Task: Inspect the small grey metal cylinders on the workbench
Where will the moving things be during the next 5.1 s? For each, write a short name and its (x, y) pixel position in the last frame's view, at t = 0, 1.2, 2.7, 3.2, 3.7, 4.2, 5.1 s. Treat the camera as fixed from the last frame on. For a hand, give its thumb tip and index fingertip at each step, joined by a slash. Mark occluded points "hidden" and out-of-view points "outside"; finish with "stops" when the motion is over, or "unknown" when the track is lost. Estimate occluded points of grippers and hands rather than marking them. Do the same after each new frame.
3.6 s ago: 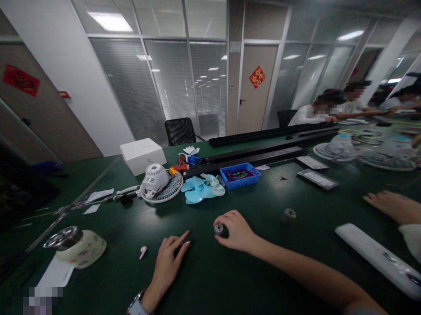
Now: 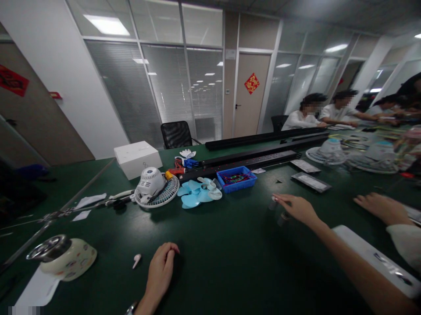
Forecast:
grey metal cylinder: (283, 219) (205, 247) (286, 218) (291, 218) stops
tiny dark screw: hidden hidden (185, 253) (185, 253) hidden hidden (286, 206)
left hand: (173, 249)/(178, 255) (205, 245)/(206, 240) (175, 247)/(178, 240) (172, 247)/(176, 243) stops
right hand: (279, 200)/(274, 196) (201, 258)/(197, 241) (280, 221)/(279, 211) (216, 263)/(207, 242) (187, 266)/(183, 256) (200, 255)/(194, 252) (292, 210)/(287, 205)

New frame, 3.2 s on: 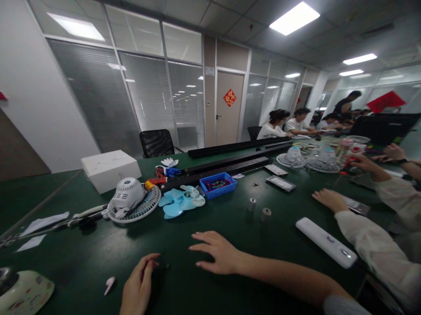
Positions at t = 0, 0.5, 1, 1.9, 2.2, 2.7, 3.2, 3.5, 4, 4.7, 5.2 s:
grey metal cylinder: (251, 206) (251, 206) (251, 206) (251, 206) (251, 206) (251, 206) (251, 206) (251, 206) (253, 204) (186, 249) (185, 251)
tiny dark screw: (167, 266) hidden hidden (261, 205) (265, 207) hidden hidden hidden hidden hidden hidden
left hand: (153, 261)/(157, 256) (156, 262)/(159, 258) (156, 262)/(158, 259) (156, 262)/(159, 259) (156, 262)/(160, 258) (157, 262)/(160, 259) (157, 262)/(160, 259) (157, 263)/(161, 259) (157, 262)/(160, 259) (174, 262)/(172, 246) (184, 251)/(183, 247)
right hand: (200, 268)/(190, 248) (170, 278)/(166, 269) (184, 264)/(177, 263) (266, 209)/(262, 205) (267, 209)/(265, 206) (267, 210)/(266, 208) (268, 211)/(267, 210) (264, 205)/(265, 198) (252, 206)/(253, 200) (185, 262)/(180, 243) (182, 266)/(179, 246)

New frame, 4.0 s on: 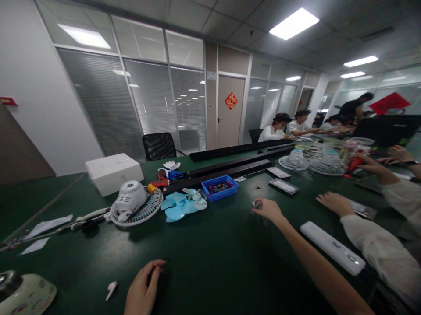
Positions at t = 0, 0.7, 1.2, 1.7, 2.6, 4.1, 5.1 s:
grey metal cylinder: (255, 207) (188, 253) (187, 256) (185, 256) (216, 226) (245, 203) (245, 203)
left hand: (159, 267)/(162, 264) (176, 266)/(174, 250) (186, 255)/(185, 251) (165, 262)/(165, 256) (169, 272)/(168, 266) (139, 263)/(143, 263) (144, 262)/(147, 264)
right hand: (255, 209)/(255, 203) (187, 267)/(182, 247) (183, 271)/(181, 250) (183, 273)/(180, 251) (213, 233)/(211, 223) (177, 264)/(171, 265) (247, 197)/(246, 196)

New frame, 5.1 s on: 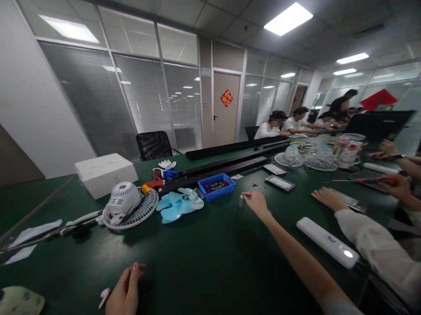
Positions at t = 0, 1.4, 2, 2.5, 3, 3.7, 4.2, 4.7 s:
grey metal cylinder: hidden (266, 214) (218, 239) (187, 260) (186, 259) (219, 233) (255, 211) (255, 211)
tiny dark screw: hidden hidden hidden hidden hidden (163, 274) (163, 274) (211, 238)
left hand: (138, 266)/(142, 268) (140, 266)/(144, 268) (177, 274)/(173, 259) (185, 261)/(186, 252) (174, 256)/(177, 252) (144, 272)/(151, 260) (138, 278)/(144, 289) (139, 279)/(141, 293)
right hand: (244, 195)/(242, 194) (258, 216)/(262, 204) (213, 250)/(210, 233) (184, 275)/(180, 257) (184, 274)/(181, 254) (217, 242)/(214, 230) (216, 250)/(211, 233) (183, 267)/(180, 263)

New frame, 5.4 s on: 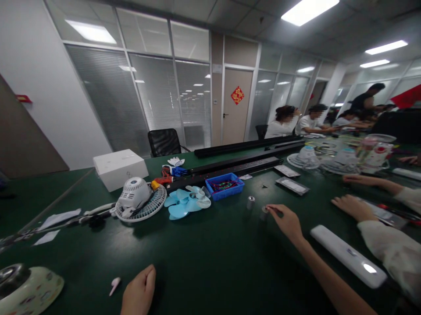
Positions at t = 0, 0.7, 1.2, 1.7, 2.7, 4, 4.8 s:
grey metal cylinder: (250, 203) (250, 203) (250, 203) (247, 200) (191, 259) (250, 203) (250, 203)
tiny dark screw: hidden hidden hidden hidden hidden (173, 266) (250, 195)
right hand: (269, 208)/(267, 207) (266, 207)/(264, 206) (253, 202)/(254, 188) (247, 207)/(243, 200) (190, 274)/(186, 252) (177, 274)/(172, 254) (254, 195)/(253, 194)

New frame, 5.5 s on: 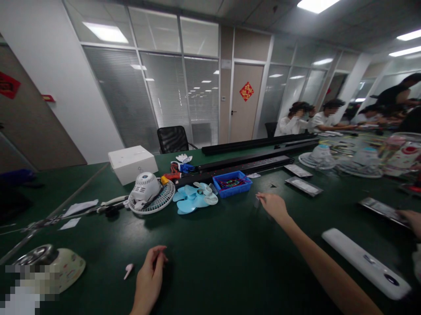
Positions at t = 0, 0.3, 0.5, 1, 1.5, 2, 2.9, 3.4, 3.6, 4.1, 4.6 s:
grey metal cylinder: (270, 216) (270, 216) (273, 213) (204, 244) (193, 255) (190, 257) (278, 213) (272, 215) stops
tiny dark screw: hidden hidden hidden hidden hidden hidden (178, 257) (178, 257) (211, 239) (278, 203) hidden
left hand: (164, 252)/(164, 248) (164, 252)/(164, 249) (165, 253)/(166, 249) (180, 254)/(180, 241) (195, 248)/(197, 243) (180, 254)/(182, 247) (156, 263)/(162, 266) (150, 265)/(155, 270) (152, 263)/(157, 269) stops
right hand: (260, 196)/(257, 195) (265, 202)/(267, 192) (268, 216)/(270, 204) (205, 254)/(200, 235) (194, 260)/(189, 245) (191, 265)/(190, 247) (272, 216)/(277, 206) (181, 263)/(177, 248) (180, 261)/(178, 257) (281, 204)/(281, 202) (276, 208)/(279, 200)

